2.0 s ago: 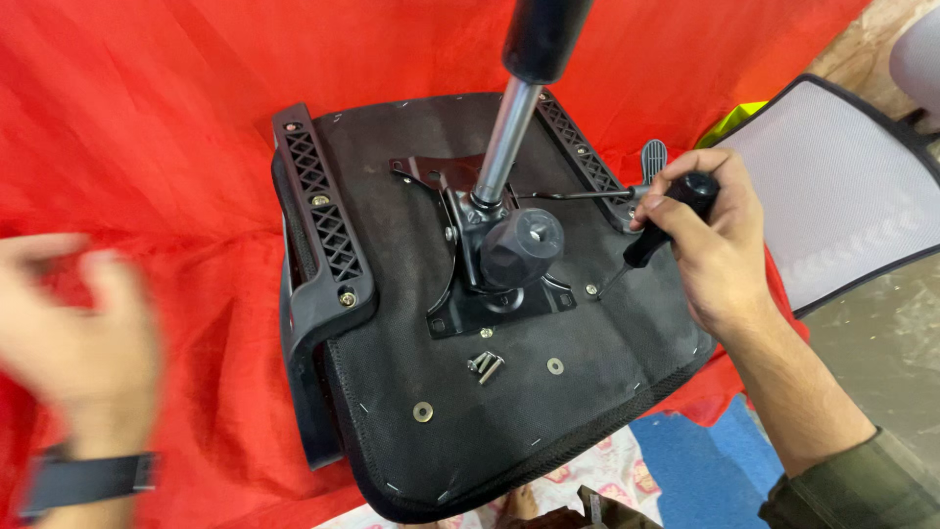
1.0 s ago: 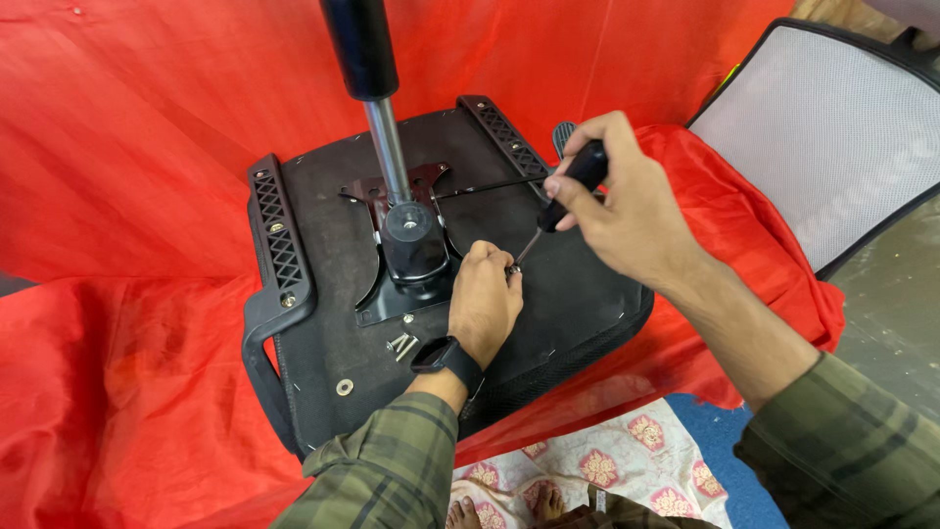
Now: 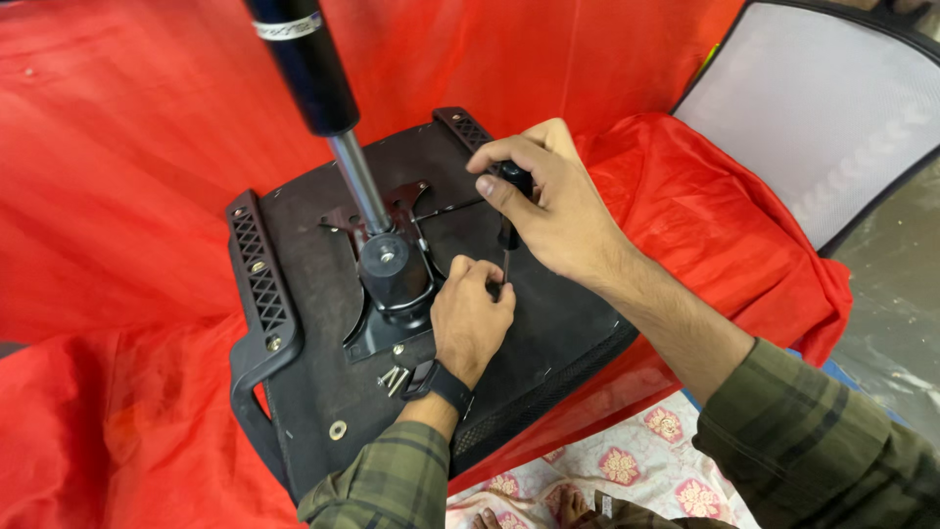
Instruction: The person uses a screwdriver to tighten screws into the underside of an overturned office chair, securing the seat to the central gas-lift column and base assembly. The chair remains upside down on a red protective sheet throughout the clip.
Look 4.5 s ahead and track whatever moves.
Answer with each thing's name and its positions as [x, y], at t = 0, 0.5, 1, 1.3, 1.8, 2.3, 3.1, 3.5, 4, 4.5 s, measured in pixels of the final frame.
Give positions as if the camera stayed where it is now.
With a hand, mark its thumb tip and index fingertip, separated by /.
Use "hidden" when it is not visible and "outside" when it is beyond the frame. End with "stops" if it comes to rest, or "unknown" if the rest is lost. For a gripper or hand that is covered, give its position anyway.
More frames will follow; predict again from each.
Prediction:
black-handled screwdriver: [510, 228] [512, 229] [508, 225] [503, 227] [499, 228] [495, 230] [487, 224] stops
right hand: [487, 190]/[480, 172] [497, 172]/[498, 176] [510, 146]/[493, 161] [485, 169]/[494, 164] [478, 163]/[490, 162] [479, 156]/[488, 165] [485, 142]/[453, 177] [470, 158]/[478, 169] [467, 151]/[475, 163] [483, 141]/[465, 161]

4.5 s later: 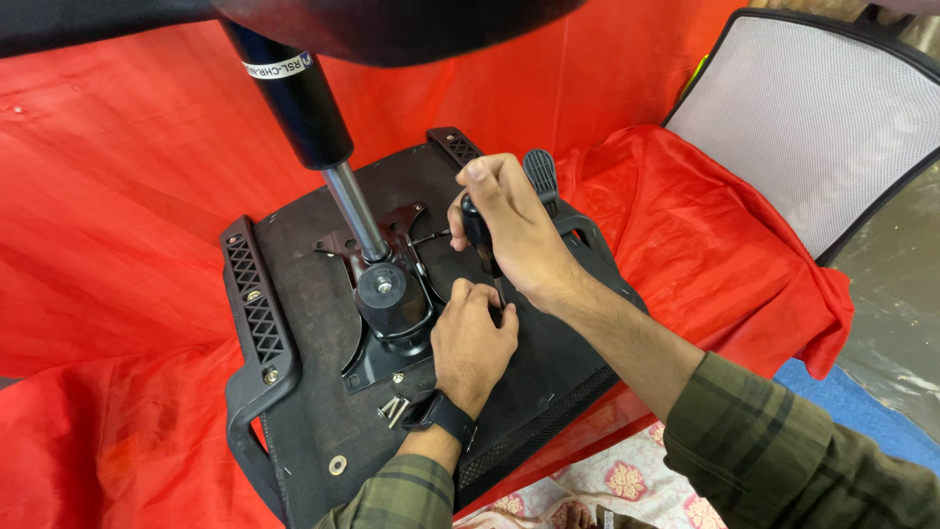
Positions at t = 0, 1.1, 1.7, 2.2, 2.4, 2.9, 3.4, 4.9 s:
right hand: [481, 167]/[464, 186] [476, 163]/[443, 199] [483, 161]/[447, 199] [471, 172]/[461, 192] [489, 156]/[456, 190] [489, 160]/[448, 197] [475, 167]/[449, 199] [464, 183]/[473, 199]

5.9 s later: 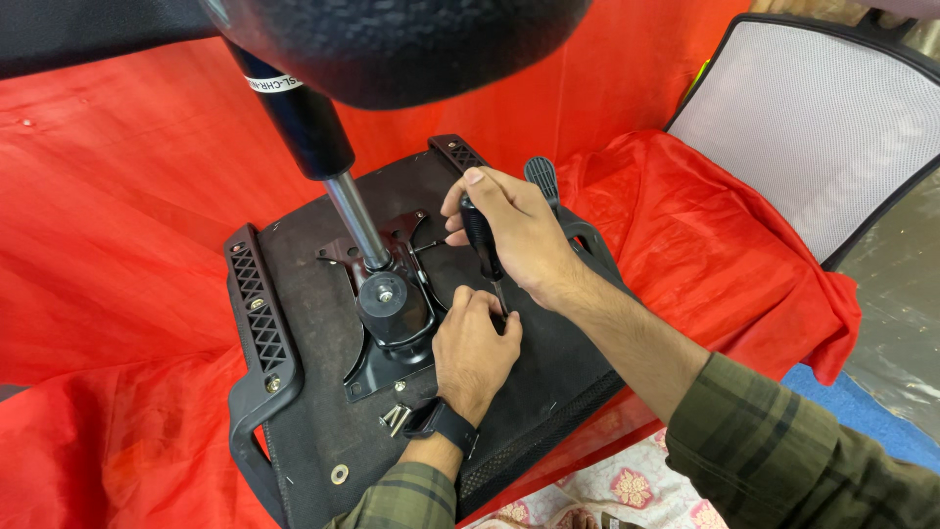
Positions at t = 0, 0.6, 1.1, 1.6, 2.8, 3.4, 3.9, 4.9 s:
right hand: [477, 172]/[453, 210] [478, 169]/[449, 208] [456, 183]/[450, 200] [442, 193]/[450, 208] [455, 184]/[464, 204] [449, 186]/[464, 202] [471, 168]/[454, 198] [489, 161]/[465, 210]

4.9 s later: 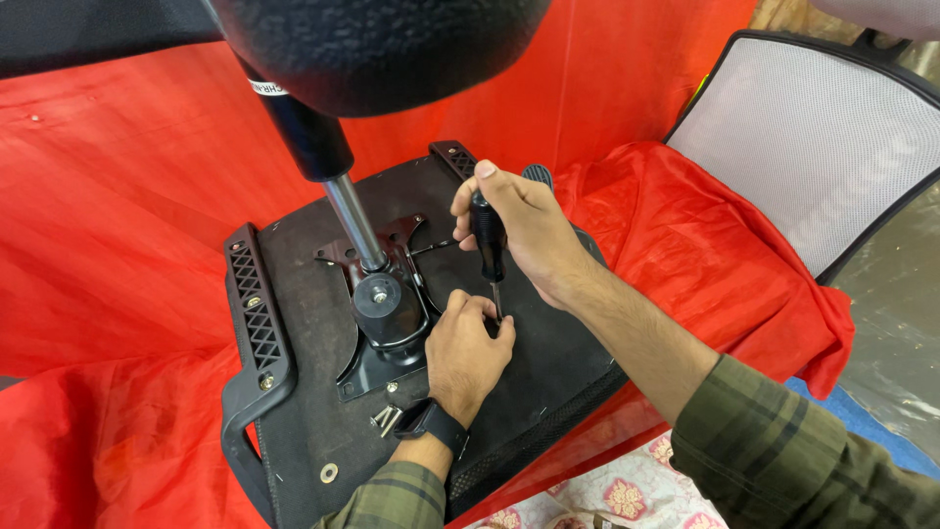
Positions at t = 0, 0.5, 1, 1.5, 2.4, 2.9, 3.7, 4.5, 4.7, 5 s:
black-handled screwdriver: [491, 251] [487, 254] [486, 256] [480, 256] [636, 224] [682, 225] [616, 209] [447, 312] [428, 319] [430, 322]
left hand: [509, 320]/[491, 318] [511, 319]/[493, 319] [510, 320]/[493, 321] [514, 317]/[494, 316] [520, 313]/[491, 313] [529, 279]/[508, 277] [482, 332]/[492, 321] [360, 347]/[353, 351] [361, 341]/[357, 346] [363, 336]/[358, 344]
right hand: [489, 166]/[465, 213] [470, 173]/[455, 200] [467, 179]/[466, 194] [460, 173]/[458, 194] [698, 130]/[647, 154] [734, 132]/[685, 158] [595, 192]/[602, 152] [416, 339]/[427, 284] [397, 338]/[407, 293] [395, 337]/[410, 291]

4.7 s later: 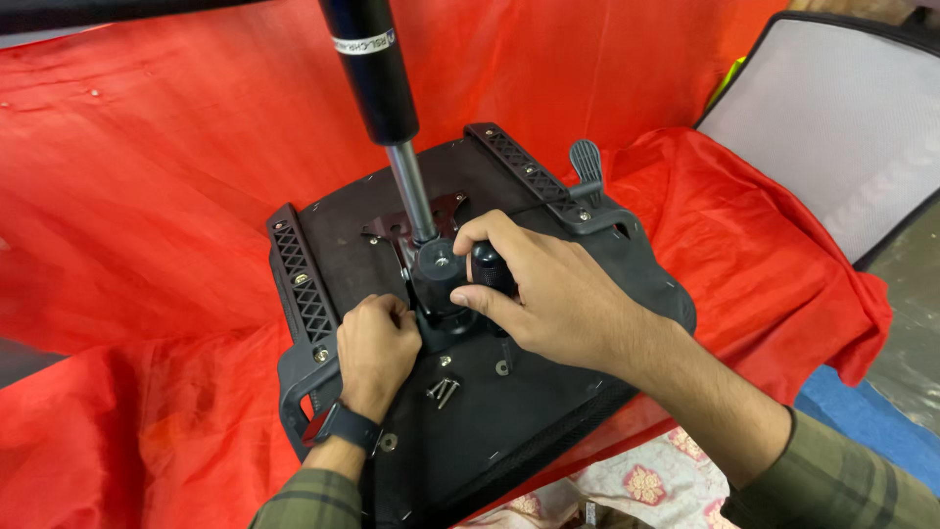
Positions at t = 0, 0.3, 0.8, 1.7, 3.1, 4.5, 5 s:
black-handled screwdriver: [492, 279] [497, 280] [569, 340] [534, 341] [437, 258] [425, 294] [460, 272]
metal washer: [502, 367] [502, 367] [632, 441] [600, 410] [468, 369] [425, 378] [465, 370]
left hand: [408, 312]/[403, 317] [410, 307]/[405, 315] [412, 294]/[404, 299] [413, 299]/[407, 292] [402, 316]/[401, 305] [439, 372]/[444, 360] [459, 348]/[447, 344]
right hand: [463, 296]/[471, 254] [463, 294]/[476, 250] [480, 275]/[509, 248] [432, 305]/[431, 250] [418, 261]/[425, 220] [410, 282]/[416, 244] [434, 254]/[456, 217]

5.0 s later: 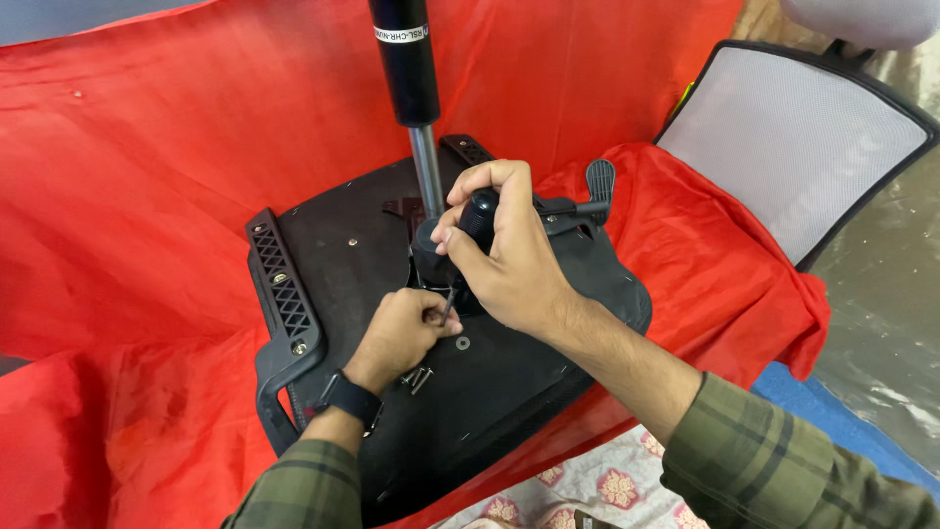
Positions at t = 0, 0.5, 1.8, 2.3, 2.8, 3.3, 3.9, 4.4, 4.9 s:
black-handled screwdriver: [470, 242] [443, 270] [394, 272] [378, 286] [395, 311] [398, 315] [412, 277] [410, 277] [404, 277]
silver screw: [436, 346] [436, 346] [428, 350] [415, 354] stops
left hand: [457, 331]/[445, 326] [420, 348]/[426, 334] [426, 358]/[425, 341] [422, 354]/[424, 341] [421, 357]/[425, 347] [420, 357]/[429, 343] [424, 360]/[425, 348] [425, 357]/[425, 345] [435, 362]/[423, 351]
right hand: [446, 228]/[467, 193] [420, 271]/[432, 230] [373, 273]/[393, 239] [361, 307]/[363, 276] [366, 283]/[392, 252] [371, 285]/[376, 270] [397, 278]/[392, 238] [376, 243]/[384, 240] [382, 240]/[373, 233]

